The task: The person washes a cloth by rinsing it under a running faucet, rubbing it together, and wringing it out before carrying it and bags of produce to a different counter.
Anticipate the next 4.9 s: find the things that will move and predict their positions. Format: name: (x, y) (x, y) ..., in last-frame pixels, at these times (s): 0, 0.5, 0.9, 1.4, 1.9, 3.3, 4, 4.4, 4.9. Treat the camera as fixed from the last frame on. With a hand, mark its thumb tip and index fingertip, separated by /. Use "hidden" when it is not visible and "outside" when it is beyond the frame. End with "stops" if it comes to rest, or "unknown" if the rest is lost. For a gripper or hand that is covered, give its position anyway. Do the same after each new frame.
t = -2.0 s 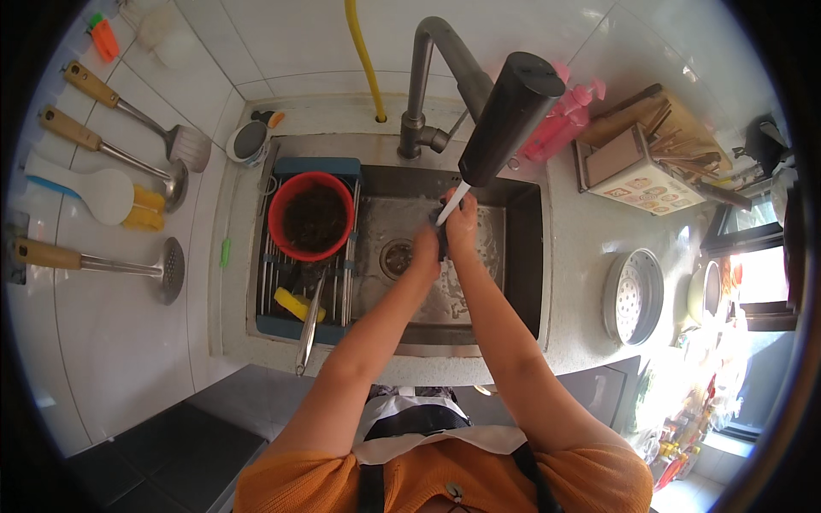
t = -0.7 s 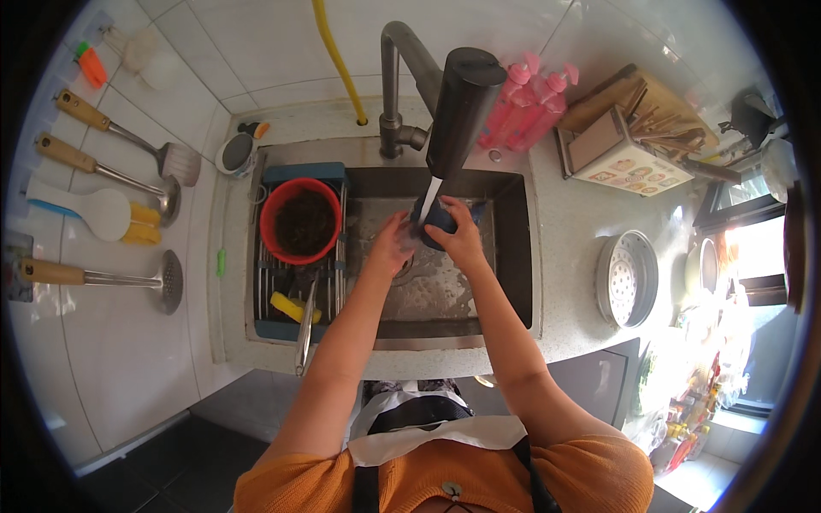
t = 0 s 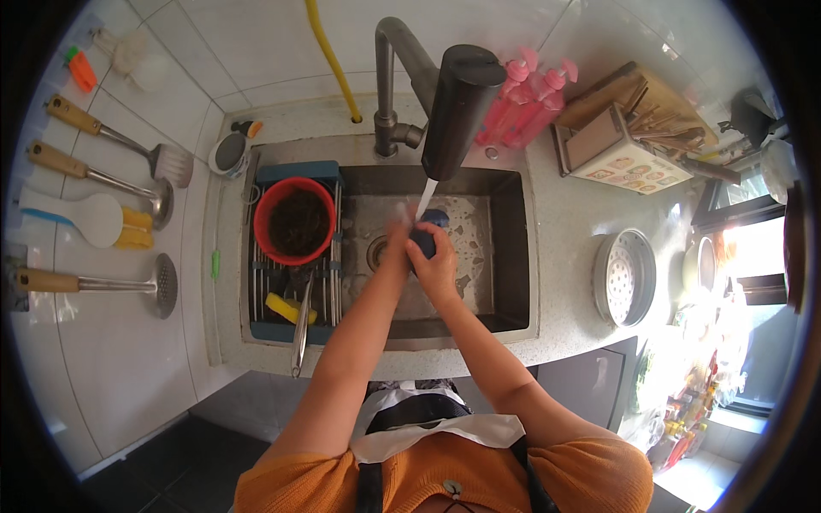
dark blue cloth: (427, 236) (421, 239) (429, 247) (425, 246) (427, 245) (415, 228) (408, 237) (415, 231) (419, 229)
left hand: (408, 209)/(419, 213) (410, 216)/(426, 220) (413, 217)/(425, 228) (394, 222)/(394, 217) (401, 242)/(412, 244) (384, 210)/(395, 209) (376, 200)/(394, 200) (375, 220)/(387, 216) (395, 195)/(403, 191)
right hand: (416, 239)/(422, 225) (432, 205)/(429, 209) (440, 214)/(436, 215) (444, 243)/(441, 239) (450, 226)/(429, 223) (436, 221)/(429, 205) (430, 217)/(410, 225) (433, 205)/(428, 199) (416, 234)/(428, 214)

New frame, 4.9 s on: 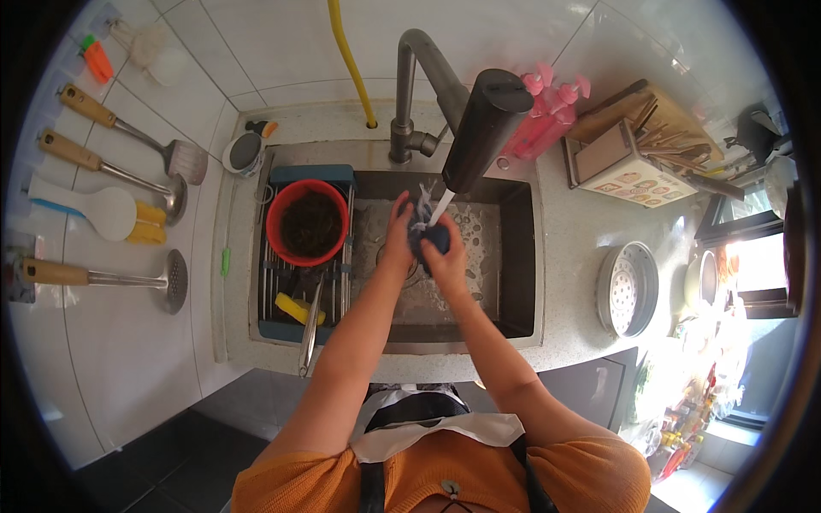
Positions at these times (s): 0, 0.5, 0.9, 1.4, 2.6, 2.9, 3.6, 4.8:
dark blue cloth: (430, 236) (427, 242) (435, 238) (417, 229) (447, 219) (437, 222) (432, 231) (413, 243)
left hand: (407, 201)/(415, 197) (417, 211)/(430, 222) (418, 225)/(415, 227) (404, 221)/(405, 222) (403, 208)/(411, 210) (407, 210)/(420, 213) (410, 212)/(421, 221) (397, 219)/(409, 223)
right hand: (427, 241)/(439, 222) (422, 229)/(430, 225) (453, 204)/(449, 213) (468, 212)/(463, 218) (458, 200)/(454, 195) (463, 206)/(463, 195) (423, 222)/(433, 218) (437, 228)/(426, 234)

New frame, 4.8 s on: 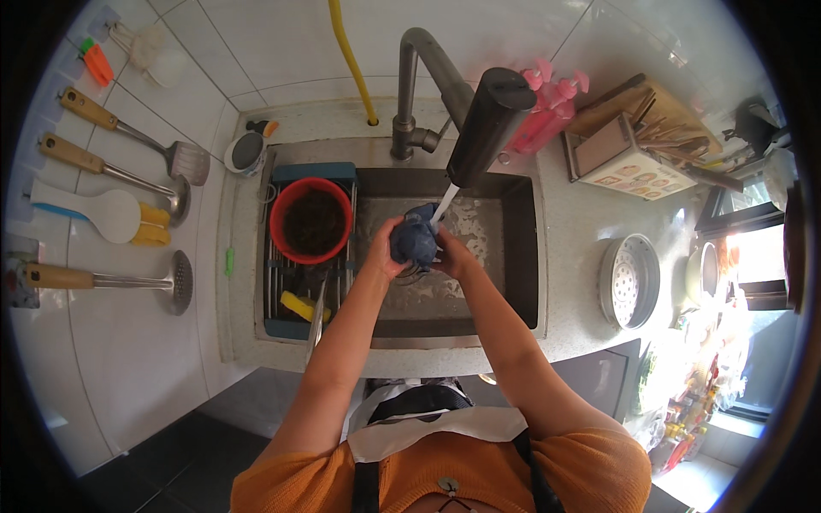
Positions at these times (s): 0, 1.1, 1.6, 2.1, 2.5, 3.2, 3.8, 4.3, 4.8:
dark blue cloth: (416, 239) (398, 219) (405, 197) (436, 232) (406, 229) (437, 244) (441, 229) (429, 240) (443, 236)
left hand: (400, 215)/(411, 219) (398, 201)/(418, 200) (419, 190)/(432, 195) (419, 219)/(426, 219) (394, 203)/(412, 205) (395, 235)/(400, 234) (405, 205)/(424, 208) (419, 197)/(432, 204) (434, 213)/(444, 219)
right hand: (439, 223)/(428, 230) (396, 233)/(416, 219) (399, 206)/(412, 204) (467, 192)/(454, 192) (458, 229)/(457, 224) (432, 238)/(435, 220) (458, 217)/(451, 195) (429, 224)/(437, 219) (449, 204)/(462, 211)

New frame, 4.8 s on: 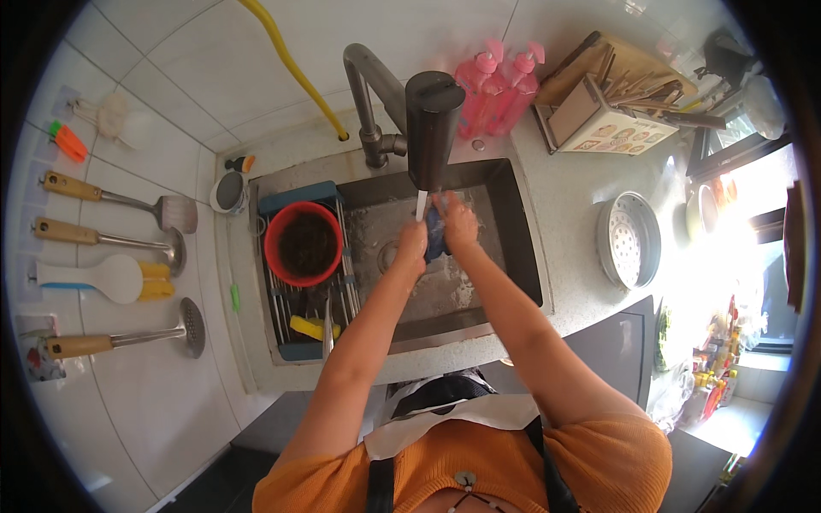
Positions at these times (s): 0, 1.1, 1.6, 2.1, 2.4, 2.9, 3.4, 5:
dark blue cloth: (434, 233) (404, 230) (409, 236) (425, 222) (418, 227) (424, 233) (414, 225) (431, 230)
left hand: (420, 213)/(431, 217) (383, 205)/(402, 203) (368, 204)/(379, 209) (394, 195)/(412, 197) (400, 202)/(414, 202) (410, 204)/(421, 207) (377, 203)/(389, 203) (393, 226)/(409, 220)
right hand: (432, 202)/(447, 205) (448, 241)/(446, 235) (425, 234)/(416, 228) (436, 207)/(445, 198) (420, 207)/(427, 199) (426, 202)/(431, 202) (457, 207)/(459, 196) (443, 227)/(431, 205)

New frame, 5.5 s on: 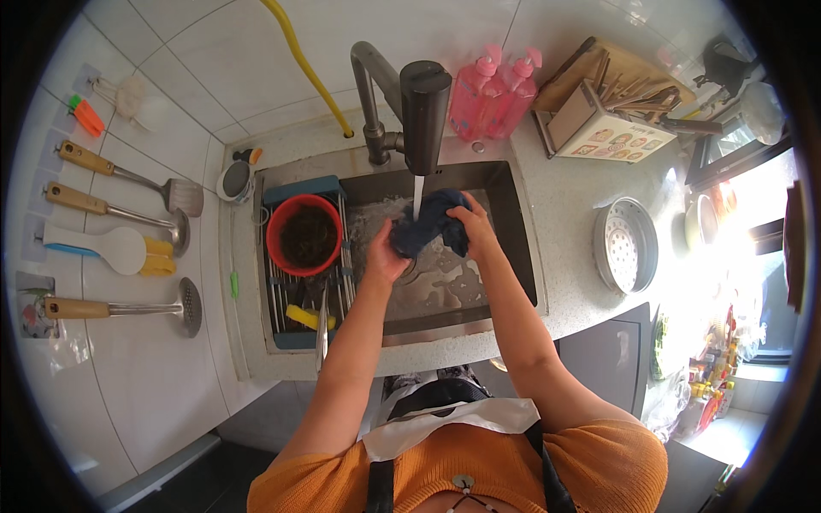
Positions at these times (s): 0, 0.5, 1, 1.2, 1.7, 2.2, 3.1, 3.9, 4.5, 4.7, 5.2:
dark blue cloth: (430, 222) (426, 230) (423, 235) (426, 235) (415, 234) (417, 228) (414, 222) (418, 223) (419, 225) (421, 230) (411, 230)
left hand: (386, 217)/(404, 215) (408, 212)/(424, 217) (411, 215)/(420, 221) (410, 206)/(420, 213) (399, 201)/(413, 207) (391, 215)/(393, 214) (379, 214)/(407, 201) (389, 203)/(401, 198) (399, 202)/(411, 204) (403, 211)/(414, 214) (405, 221)/(419, 220)
right hand: (449, 211)/(448, 194) (422, 222)/(431, 216) (432, 204)/(435, 206) (441, 212)/(443, 214) (429, 224)/(419, 230) (428, 237)/(438, 216) (429, 203)/(433, 189) (428, 212)/(436, 204) (421, 225)/(432, 207) (416, 223)/(423, 216) (421, 213)/(425, 214)

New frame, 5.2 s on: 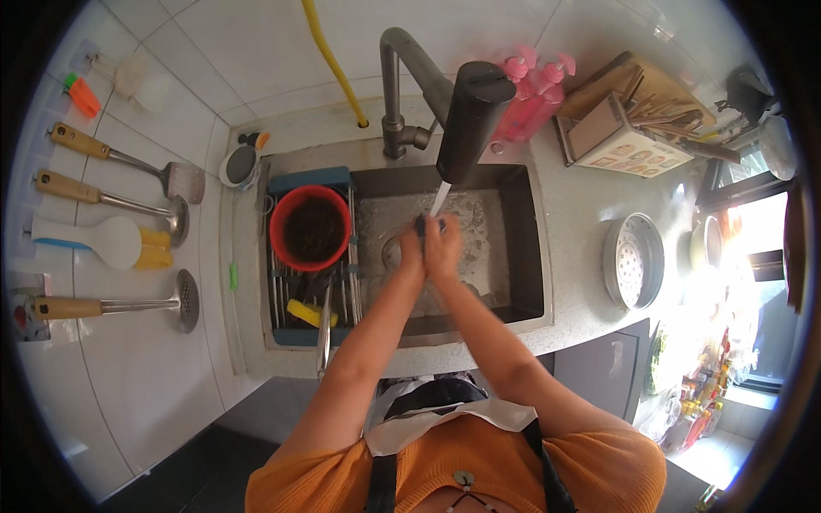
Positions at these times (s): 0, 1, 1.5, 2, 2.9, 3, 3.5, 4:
dark blue cloth: (423, 228) (435, 222) (435, 227) (428, 229) (440, 229) (444, 230) (438, 210) (436, 212)
left hand: (417, 218)/(431, 218) (401, 196)/(403, 200) (404, 189)/(422, 191) (403, 186)/(418, 197) (412, 231)/(420, 229) (399, 228)/(403, 227) (395, 208)/(422, 205) (401, 204)/(419, 206)
right hand: (436, 213)/(439, 213) (447, 230)/(445, 211) (433, 237)/(435, 208) (427, 208)/(437, 198) (430, 216)/(430, 223) (430, 220)/(433, 219) (457, 210)/(452, 194) (449, 199)/(452, 188)

